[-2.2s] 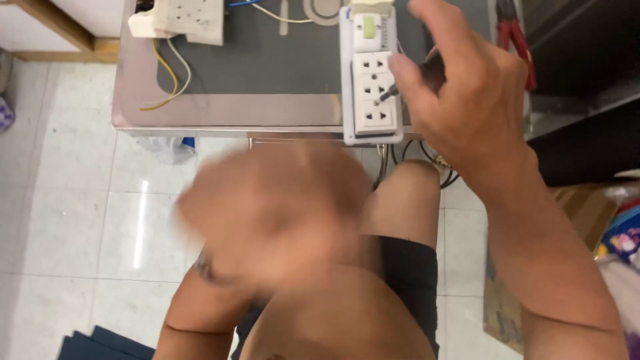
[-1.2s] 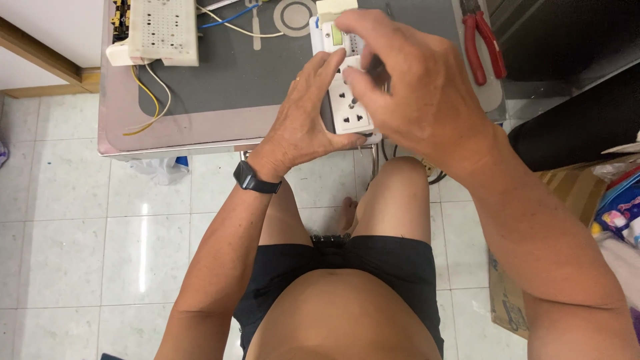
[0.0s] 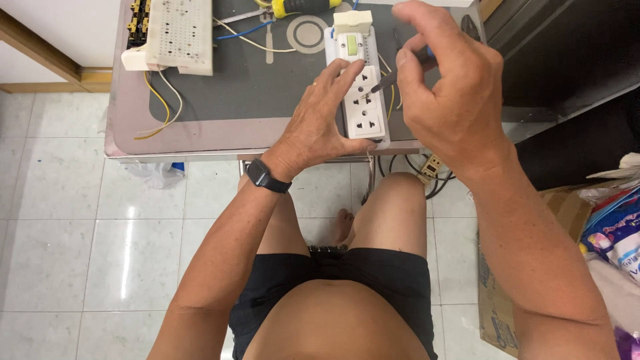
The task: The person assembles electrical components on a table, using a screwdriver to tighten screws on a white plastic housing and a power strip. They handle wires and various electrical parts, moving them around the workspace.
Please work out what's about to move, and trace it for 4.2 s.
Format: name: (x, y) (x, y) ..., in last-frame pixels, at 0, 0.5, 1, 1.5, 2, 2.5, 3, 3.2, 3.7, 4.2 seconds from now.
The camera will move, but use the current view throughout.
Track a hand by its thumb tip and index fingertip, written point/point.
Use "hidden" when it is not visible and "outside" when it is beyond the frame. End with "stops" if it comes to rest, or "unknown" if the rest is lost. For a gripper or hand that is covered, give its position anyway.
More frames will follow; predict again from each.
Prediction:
small black screwdriver with blue cap: (400, 72) (398, 84) (399, 84) (400, 86) (392, 88) (404, 90) (388, 69) (383, 70) (366, 59) (363, 60)
left hand: (373, 146)/(361, 61) (373, 147)/(363, 67) (374, 140)/(365, 91) (376, 138)/(366, 94) (375, 139)/(365, 93) (374, 139)/(363, 113) (360, 119)/(340, 69) (369, 138)/(345, 57) (369, 144)/(360, 58) (374, 145)/(362, 56)
right hand: (408, 49)/(396, 14) (406, 64)/(392, 30) (407, 67)/(392, 33) (408, 67)/(391, 36) (402, 67)/(387, 39) (399, 69)/(393, 42) (395, 39)/(391, 15) (389, 37)/(383, 17) (365, 20)/(345, 0) (369, 27)/outside

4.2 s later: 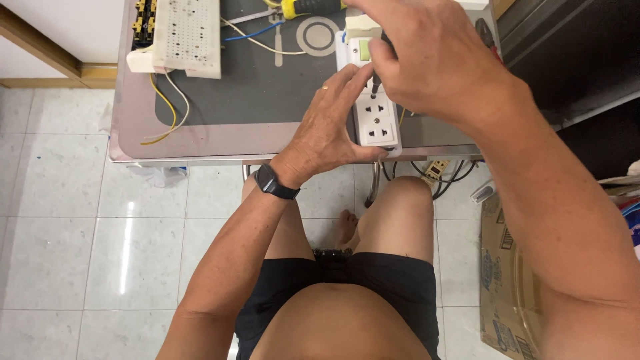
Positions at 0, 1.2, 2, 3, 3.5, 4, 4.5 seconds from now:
small black screwdriver with blue cap: (379, 70) (386, 55) (483, 68) (386, 233) (389, 224) (474, 183) (407, 77)
white three-outlet socket cover: (375, 112) (363, 97) (348, 73) (458, 43) (456, 34) stops
left hand: (384, 154)/(376, 64) (381, 139)/(352, 51) (356, 105)/(328, 43) (462, 76)/(461, 23) (418, 57)/outside (377, 161)/(362, 77) (374, 161)/(358, 75)
right hand: (387, 36)/(349, 2) (394, 32)/(412, 32) (514, 74)/(513, 62) (404, 228)/(395, 224) (410, 223)/(405, 211) (494, 165)/(506, 140) outside/(422, 14)

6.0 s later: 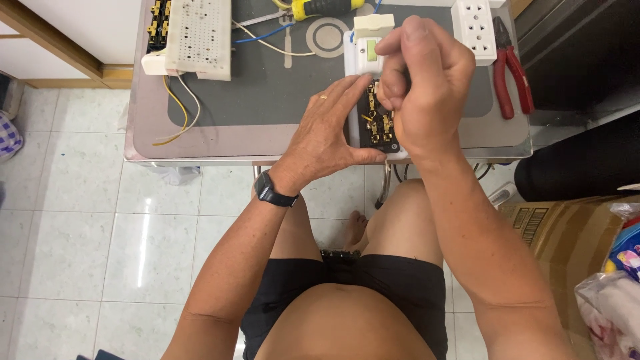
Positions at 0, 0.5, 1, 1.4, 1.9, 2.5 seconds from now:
left hand: (387, 161)/(370, 76) (388, 160)/(377, 83) (388, 158)/(377, 92) (381, 155)/(375, 89) (358, 122)/(363, 114) (367, 136)/(370, 119)
right hand: (411, 28)/(383, 56) (390, 44)/(360, 66) (348, 29)/(331, 57) (367, 75)/(344, 40) (369, 64)/(369, 58) (381, 84)/(348, 59)

